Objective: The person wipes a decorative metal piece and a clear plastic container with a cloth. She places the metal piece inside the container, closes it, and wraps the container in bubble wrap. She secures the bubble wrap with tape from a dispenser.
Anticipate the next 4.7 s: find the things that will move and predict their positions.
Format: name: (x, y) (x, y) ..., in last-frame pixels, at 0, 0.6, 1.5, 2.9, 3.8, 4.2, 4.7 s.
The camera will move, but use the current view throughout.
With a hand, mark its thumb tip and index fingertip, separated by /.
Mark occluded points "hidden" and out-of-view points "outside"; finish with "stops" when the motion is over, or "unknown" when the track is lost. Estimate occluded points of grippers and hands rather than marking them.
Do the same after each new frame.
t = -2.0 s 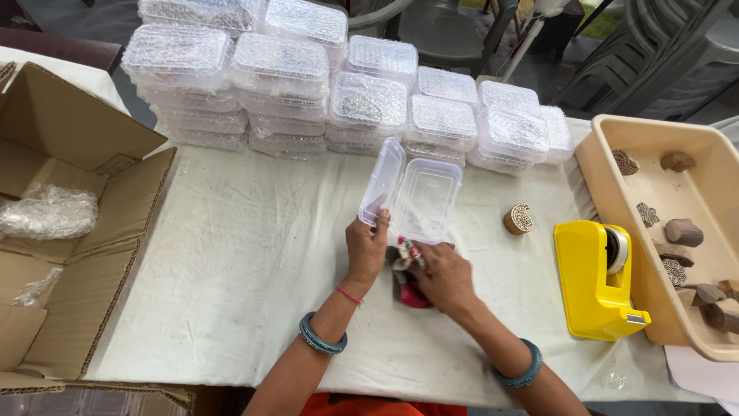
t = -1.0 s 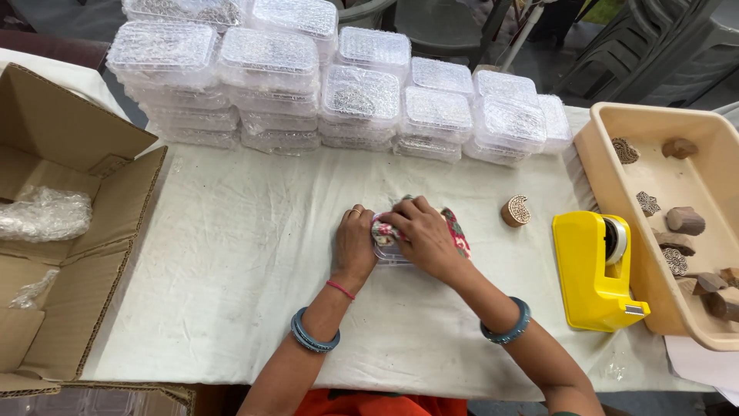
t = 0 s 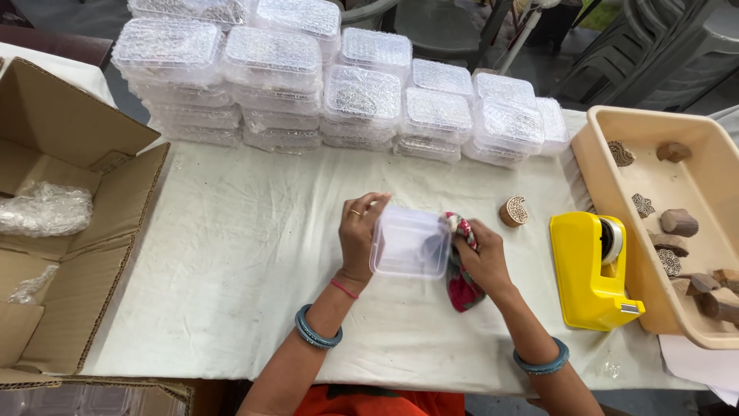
clear plastic container with hinged lid: (410, 244) (406, 228) (405, 244) (408, 255) (407, 244) (409, 246) (409, 228)
red and green floral cloth: (461, 266) (392, 250) (449, 275) (403, 209) (441, 244) (422, 242) (447, 257)
left hand: (378, 211)/(392, 192) (390, 221)/(382, 199) (381, 216)/(378, 213) (379, 210)/(396, 233) (379, 210)/(400, 217) (386, 212)/(400, 214) (381, 207)/(397, 210)
right hand: (458, 239)/(453, 227) (385, 271)/(369, 245) (446, 246)/(449, 238) (405, 212)/(399, 205) (397, 249)/(388, 238) (425, 253)/(419, 236) (396, 267)/(382, 243)

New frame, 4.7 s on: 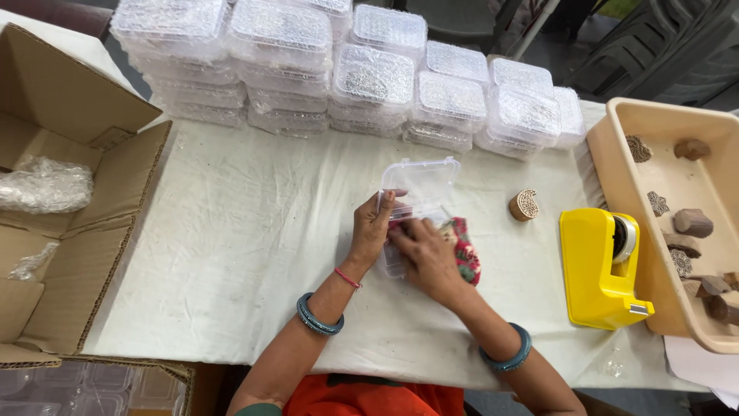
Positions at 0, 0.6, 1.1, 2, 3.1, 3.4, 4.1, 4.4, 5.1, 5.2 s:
clear plastic container with hinged lid: (418, 215) (426, 222) (414, 208) (412, 219) (405, 217) (389, 200) (431, 218) (426, 220) (433, 216) (432, 214)
red and green floral cloth: (456, 246) (468, 253) (452, 290) (437, 263) (407, 249) (402, 273) (549, 298) (558, 286) stops
paisley-shaped decorative block: (524, 205) (524, 205) (524, 205) (524, 205) (524, 205) (524, 205) (524, 205) (524, 205) (474, 227) (450, 232)
left hand: (389, 193)/(406, 196) (410, 207)/(403, 217) (392, 200)/(397, 205) (372, 194)/(390, 193) (360, 193)/(381, 205) (344, 187)/(362, 190) (404, 181)/(401, 206) (415, 185)/(400, 200) (425, 269)/(403, 188) (425, 267)/(402, 189)
right hand: (403, 255)/(390, 230) (431, 259)/(427, 253) (391, 288)/(389, 266) (450, 209)/(427, 210) (404, 210)/(388, 216) (399, 225)/(374, 234) (534, 265)/(549, 255) (540, 226)/(556, 211) (474, 245)/(489, 219) (454, 251)/(464, 225)

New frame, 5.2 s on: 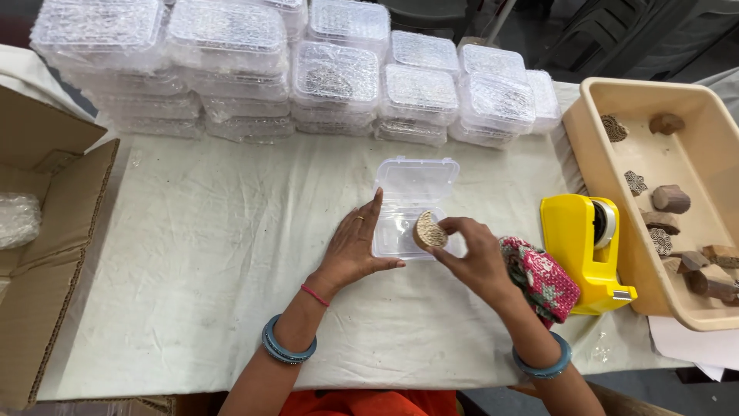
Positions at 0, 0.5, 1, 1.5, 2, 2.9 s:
clear plastic container with hinged lid: (410, 214) (411, 213) (411, 215) (404, 229) stops
paisley-shaped decorative block: (430, 231) (410, 231) stops
left hand: (405, 269)/(377, 188) (403, 271)/(377, 190) (401, 264)/(363, 182) (391, 243)/(386, 212) (391, 272)/(385, 206) (388, 269)/(384, 207)
right hand: (434, 250)/(443, 224) (412, 250)/(422, 228) (470, 188)/(466, 168) (429, 253)/(426, 219) (424, 270)/(424, 211) (423, 265)/(422, 215)

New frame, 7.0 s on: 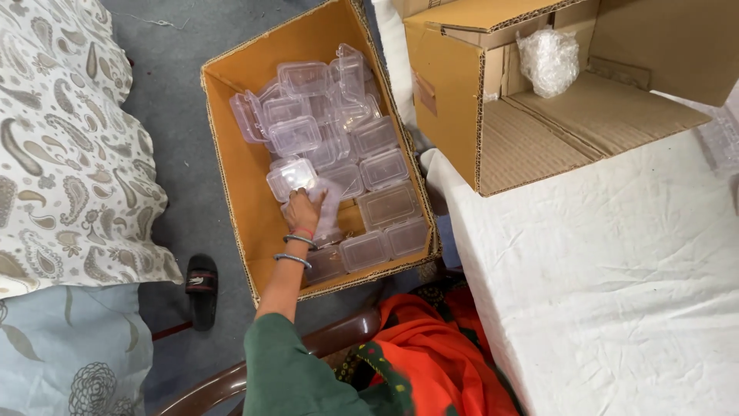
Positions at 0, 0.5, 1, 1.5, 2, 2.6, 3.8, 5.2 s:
sheet of bubble wrap: (548, 61) (548, 61) (548, 61) (507, 42) (563, 24) outside outside outside
small empty clear plastic container: (326, 208) (365, 207) (365, 207) (365, 207) hidden hidden hidden hidden
left hand: (328, 194)/(308, 195) (352, 162)/(335, 149) (523, 257)/(511, 257) (554, 56)/(560, 48) (561, 0)/outside outside outside outside

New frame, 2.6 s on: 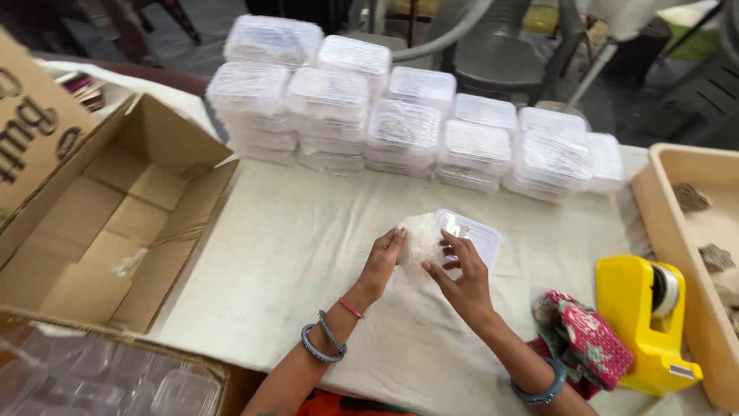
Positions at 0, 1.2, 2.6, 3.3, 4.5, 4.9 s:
sheet of bubble wrap: (420, 245) (450, 263) (436, 276) (439, 279) (465, 256) (454, 263)
left hand: (401, 232)/(415, 237) (377, 222)/(371, 210) (447, 286)/(449, 257) (426, 268)/(422, 238) (466, 273)/(466, 230) (418, 210)/(424, 202)
right hand: (427, 264)/(441, 230) (529, 230)/(530, 228) (482, 239)/(485, 262) (484, 240)/(480, 255) (504, 238)/(502, 251) (516, 241)/(526, 254)

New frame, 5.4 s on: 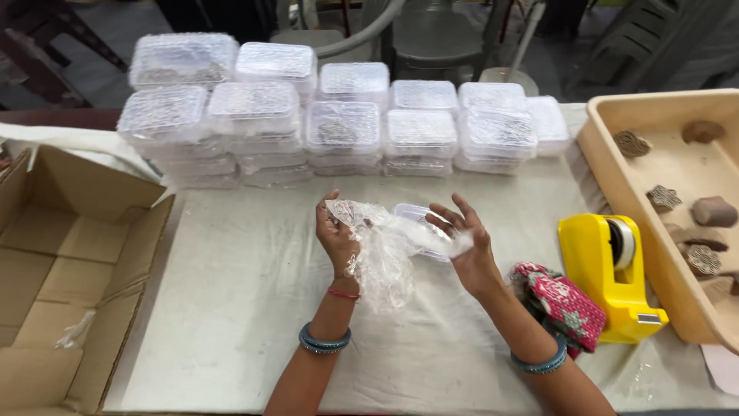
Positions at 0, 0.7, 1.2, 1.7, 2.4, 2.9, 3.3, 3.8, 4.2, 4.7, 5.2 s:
sheet of bubble wrap: (383, 248) (405, 240) (396, 240) (398, 284) (409, 259) (424, 254) (414, 286) (431, 281) (425, 274) (422, 278) (444, 287)
left hand: (348, 213)/(338, 192) (368, 236)/(372, 232) (331, 221)/(336, 229) (369, 228)/(372, 233) (348, 235)/(343, 227) (336, 230)/(331, 219) (363, 228)/(362, 225) (391, 270)/(379, 223) (370, 234)/(374, 236) (359, 231)/(356, 238) (356, 229)/(359, 240)
right hand: (484, 228)/(454, 195) (434, 249)/(431, 226) (457, 235)/(447, 217) (383, 293)/(396, 244) (485, 206)/(479, 211) (495, 206)/(495, 215) (420, 246)/(433, 212) (442, 228)/(440, 234) (450, 216)/(455, 219) (440, 220)/(447, 218) (377, 297)/(374, 265)

